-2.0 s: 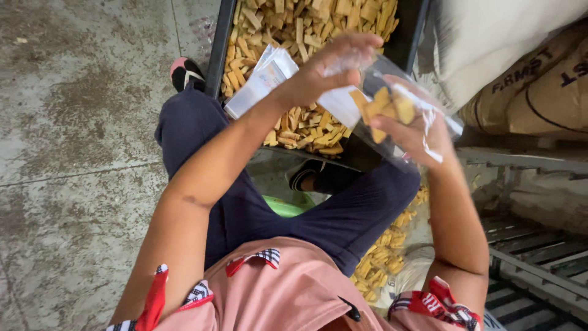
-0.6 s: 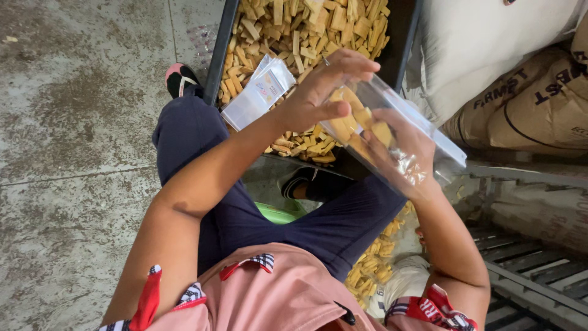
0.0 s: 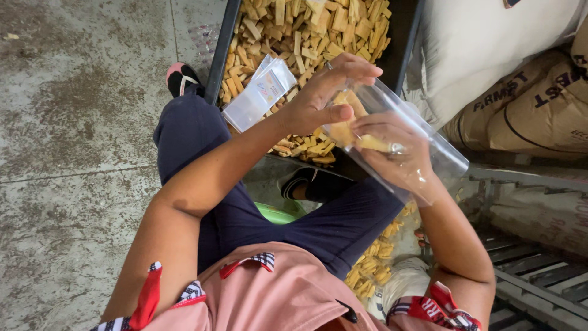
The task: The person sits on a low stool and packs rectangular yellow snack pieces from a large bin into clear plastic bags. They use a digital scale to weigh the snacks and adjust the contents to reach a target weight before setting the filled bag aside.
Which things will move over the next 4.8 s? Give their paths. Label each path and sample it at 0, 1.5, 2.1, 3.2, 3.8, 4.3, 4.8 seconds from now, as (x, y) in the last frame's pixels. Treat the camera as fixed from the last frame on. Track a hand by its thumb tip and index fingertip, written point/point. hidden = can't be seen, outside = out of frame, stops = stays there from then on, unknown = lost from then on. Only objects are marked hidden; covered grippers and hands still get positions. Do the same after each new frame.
bunch of rectangular yellow snack pieces: (356, 124) (345, 118) (347, 118) (346, 114) (347, 117) stops
left hand: (350, 112)/(376, 75) (344, 124)/(373, 77) (344, 126)/(371, 80) (339, 122)/(368, 78) (344, 121)/(366, 76) stops
right hand: (362, 147)/(358, 133) (361, 149)/(355, 135) (356, 144)/(356, 136) (359, 145)/(359, 138) (365, 124)/(370, 117) (373, 135)/(380, 122) (366, 139)/(368, 121)

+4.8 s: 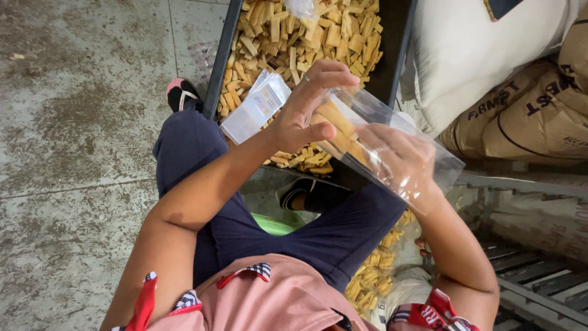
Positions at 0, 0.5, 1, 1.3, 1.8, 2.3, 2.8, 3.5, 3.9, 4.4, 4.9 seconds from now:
clear plastic bag: (384, 145) (382, 147) (377, 148) (382, 140) (386, 130) (372, 96) (373, 91) (371, 145) (375, 126) (379, 101) (376, 102)
bunch of rectangular yellow snack pieces: (338, 129) (333, 126) (334, 127) (339, 122) (333, 114) (322, 91) (316, 91) (329, 126) (330, 112) (323, 95) (320, 99)
small yellow snack piece: hidden hidden hidden hidden hidden (309, 127) (399, 138) hidden hidden hidden hidden
narrow yellow snack piece: hidden hidden hidden hidden hidden hidden hidden hidden hidden (287, 157) (302, 151)
left hand: (331, 131)/(350, 86) (333, 131)/(355, 85) (337, 135)/(354, 89) (334, 138)/(352, 88) (322, 120)/(333, 72) (306, 83)/(313, 68) (308, 78)/(316, 38) (331, 131)/(354, 88) (327, 113)/(342, 75) (320, 81)/(318, 81) (311, 87)/(315, 59)
right hand: (358, 146)/(359, 129) (377, 132)/(387, 118) (376, 157)/(356, 132) (374, 145)/(360, 125) (392, 134)/(390, 120) (308, 136)/(313, 129) (393, 147)/(401, 141) (370, 145)/(359, 126) (385, 140)/(381, 121) (291, 160)/(292, 153) (373, 143)/(378, 136)

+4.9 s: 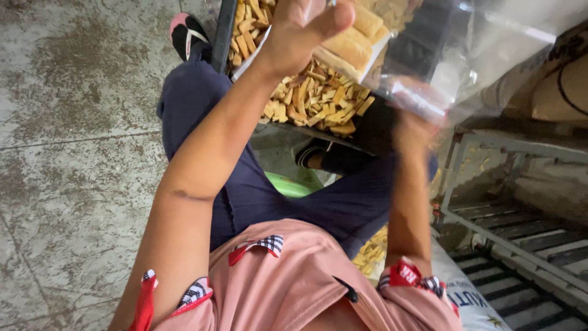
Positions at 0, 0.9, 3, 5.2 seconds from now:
clear plastic bag: (427, 51) (420, 123) (424, 59) (418, 62)
bunch of rectangular yellow snack pieces: (351, 41) (366, 90) (349, 45) (344, 47)
narrow yellow snack piece: (318, 103) (410, 80) hidden hidden
left hand: (342, 24)/outside (370, 119)/(400, 40) (336, 13)/outside (337, 18)/(342, 15)
right hand: (403, 99)/(411, 91) (413, 107)/(421, 96) (470, 137)/(490, 126) (293, 105)/(283, 99)

